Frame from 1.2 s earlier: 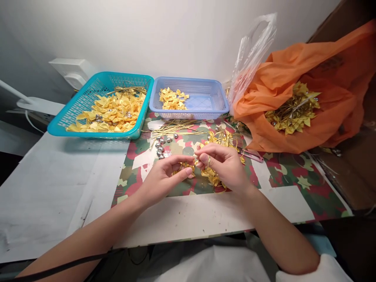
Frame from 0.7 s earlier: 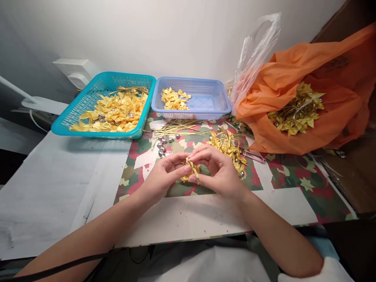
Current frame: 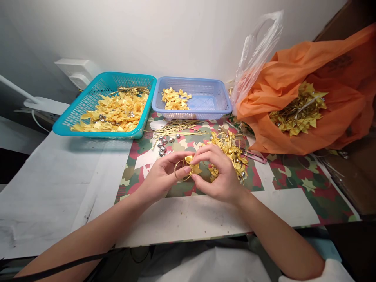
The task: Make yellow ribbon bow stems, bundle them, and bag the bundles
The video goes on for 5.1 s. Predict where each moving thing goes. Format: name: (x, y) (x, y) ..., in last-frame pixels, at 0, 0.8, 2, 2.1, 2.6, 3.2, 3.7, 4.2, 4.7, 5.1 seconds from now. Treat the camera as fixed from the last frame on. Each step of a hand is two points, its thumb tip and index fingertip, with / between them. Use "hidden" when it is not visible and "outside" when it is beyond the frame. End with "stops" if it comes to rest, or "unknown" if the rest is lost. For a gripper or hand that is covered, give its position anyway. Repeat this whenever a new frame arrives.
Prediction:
bundle of yellow ribbon bow stems: (188, 168) (187, 166) (186, 176) (185, 176) (185, 180) (186, 179) stops
pink-handled thread snips: (256, 157) (256, 159) (208, 170) (210, 171) (207, 173) (206, 171) (205, 172) (205, 171) (205, 169) (210, 165)
left hand: (195, 167)/(196, 158) (192, 167)/(183, 163) (192, 178)/(193, 181) (192, 178)/(194, 182) (189, 183)/(192, 188) (192, 179)/(176, 175) (192, 178)/(172, 173) (191, 179)/(171, 172) (191, 178)/(171, 172) (193, 175)/(170, 170)
right hand: (195, 173)/(193, 169) (256, 162)/(255, 160) (215, 172)/(214, 173) (216, 172)/(216, 174) (213, 172)/(213, 176) (212, 174)/(212, 173) (210, 171)/(212, 174) (210, 170)/(212, 175) (210, 169)/(213, 173) (215, 166)/(215, 168)

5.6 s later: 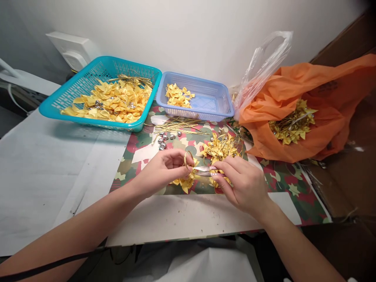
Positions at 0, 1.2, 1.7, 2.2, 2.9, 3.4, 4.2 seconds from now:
pink-handled thread snips: (210, 171) (208, 171) (208, 170) (208, 170) (208, 170) (208, 170) (217, 186)
right hand: (215, 173)/(213, 169) (213, 177)/(213, 167) (213, 176)/(212, 168) (214, 173)/(213, 169) (212, 173)/(212, 168) (212, 173)/(211, 167) (198, 183)/(206, 169)

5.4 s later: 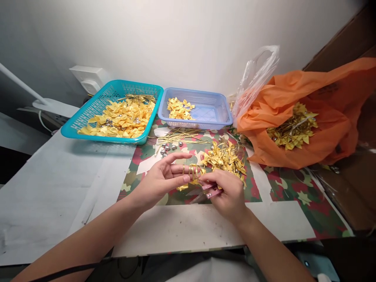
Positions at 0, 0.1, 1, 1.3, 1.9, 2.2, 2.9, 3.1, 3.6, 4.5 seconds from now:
bundle of yellow ribbon bow stems: (191, 174) (191, 174) (191, 174) (185, 174) (168, 171) (190, 178) (196, 188) (191, 183) (188, 180) (191, 174)
pink-handled thread snips: (207, 190) (207, 191) (201, 196) (227, 188) (235, 198) (243, 198) (236, 197) (228, 195) (231, 192) (214, 171)
yellow ribbon bow stem: hidden hidden hidden hidden hidden hidden (211, 185) (205, 181) (202, 180) (195, 175)
left hand: (193, 177)/(191, 157) (194, 177)/(191, 157) (197, 182)/(193, 161) (181, 160)/(180, 148) (167, 159)/(169, 157) (179, 176)/(183, 161) (207, 192)/(209, 180) (204, 187)/(204, 175) (199, 182)/(196, 175) (196, 177)/(194, 159)
right hand: (214, 184)/(201, 186) (213, 183)/(201, 186) (201, 182)/(197, 188) (216, 175)/(216, 179) (224, 202)/(225, 194) (250, 195)/(233, 195) (220, 187)/(217, 191) (213, 186)/(209, 190) (214, 183)/(214, 187) (200, 174)/(197, 170)

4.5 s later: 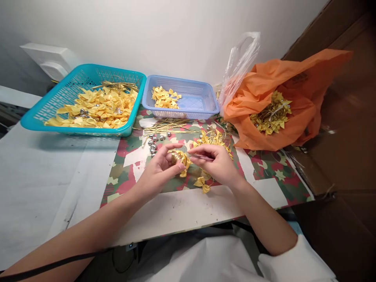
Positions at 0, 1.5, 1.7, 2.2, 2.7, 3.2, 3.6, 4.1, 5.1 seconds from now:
bundle of yellow ribbon bow stems: (180, 161) (181, 175) (180, 173) (182, 165) (180, 163) (180, 166) (181, 167) (181, 167) (177, 161)
pink-handled thread snips: (203, 157) (201, 169) (203, 169) (211, 163) (207, 170) (211, 166) (206, 169) (209, 166) (209, 180)
yellow ribbon bow stem: (184, 161) (186, 170) (186, 169) (187, 161) (188, 161) (189, 162) (188, 162) (187, 160) hidden
left hand: (185, 163)/(183, 147) (193, 173)/(194, 162) (191, 172)/(190, 157) (188, 168)/(188, 159) (189, 169)/(187, 163) (184, 168)/(187, 160) (191, 170)/(187, 162) (188, 166)/(184, 160) (174, 148)/(176, 151)
right hand: (190, 160)/(186, 157) (189, 169)/(186, 166) (190, 170)/(186, 169) (194, 158)/(192, 160) (195, 159)/(190, 160) (197, 157)/(194, 158) (194, 160)/(189, 160) (191, 160)/(191, 163) (204, 161)/(195, 164)

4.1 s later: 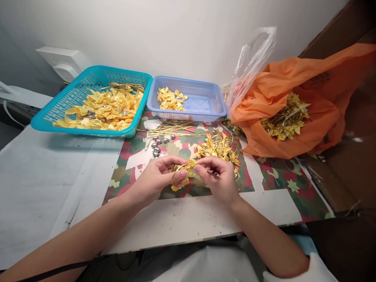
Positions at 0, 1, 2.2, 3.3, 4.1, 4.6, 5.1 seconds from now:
bundle of yellow ribbon bow stems: (183, 174) (180, 168) (185, 170) (188, 167) (177, 158) (192, 175) (191, 175)
pink-handled thread snips: (214, 174) (213, 191) (204, 204) (224, 156) (240, 156) (233, 162) (226, 165)
left hand: (191, 174)/(187, 166) (177, 154)/(179, 156) (189, 176)/(179, 168) (174, 162)/(175, 149) (181, 164)/(180, 153) (196, 181)/(197, 164) (194, 177)/(195, 169)
right hand: (194, 167)/(194, 170) (209, 170)/(198, 172) (205, 181)/(193, 178) (211, 158)/(213, 172) (222, 156)/(227, 160) (214, 168)/(216, 174) (209, 174)/(210, 177)

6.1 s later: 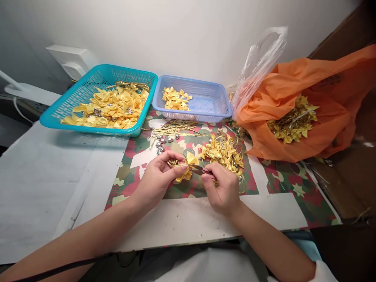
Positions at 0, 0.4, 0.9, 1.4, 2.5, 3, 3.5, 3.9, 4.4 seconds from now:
bundle of yellow ribbon bow stems: (184, 168) (184, 169) (186, 170) (185, 168) (188, 172) (188, 176) (189, 174) (181, 168) (181, 169)
pink-handled thread snips: (203, 172) (202, 168) (203, 170) (211, 167) (218, 176) (216, 168) (214, 165) (220, 176) (204, 172)
left hand: (190, 166)/(182, 162) (193, 167)/(182, 160) (194, 168)/(184, 163) (193, 169)/(182, 161) (197, 175)/(188, 167) (198, 175)/(188, 165) (197, 176)/(188, 165) (191, 169)/(177, 160) (195, 173)/(180, 163)
right hand: (202, 172)/(203, 178) (202, 170)/(204, 176) (202, 169)/(205, 180) (209, 168)/(210, 175) (199, 174)/(199, 172) (204, 167)/(209, 179) (204, 167)/(211, 179) (221, 179)/(204, 169) (203, 176)/(194, 161)

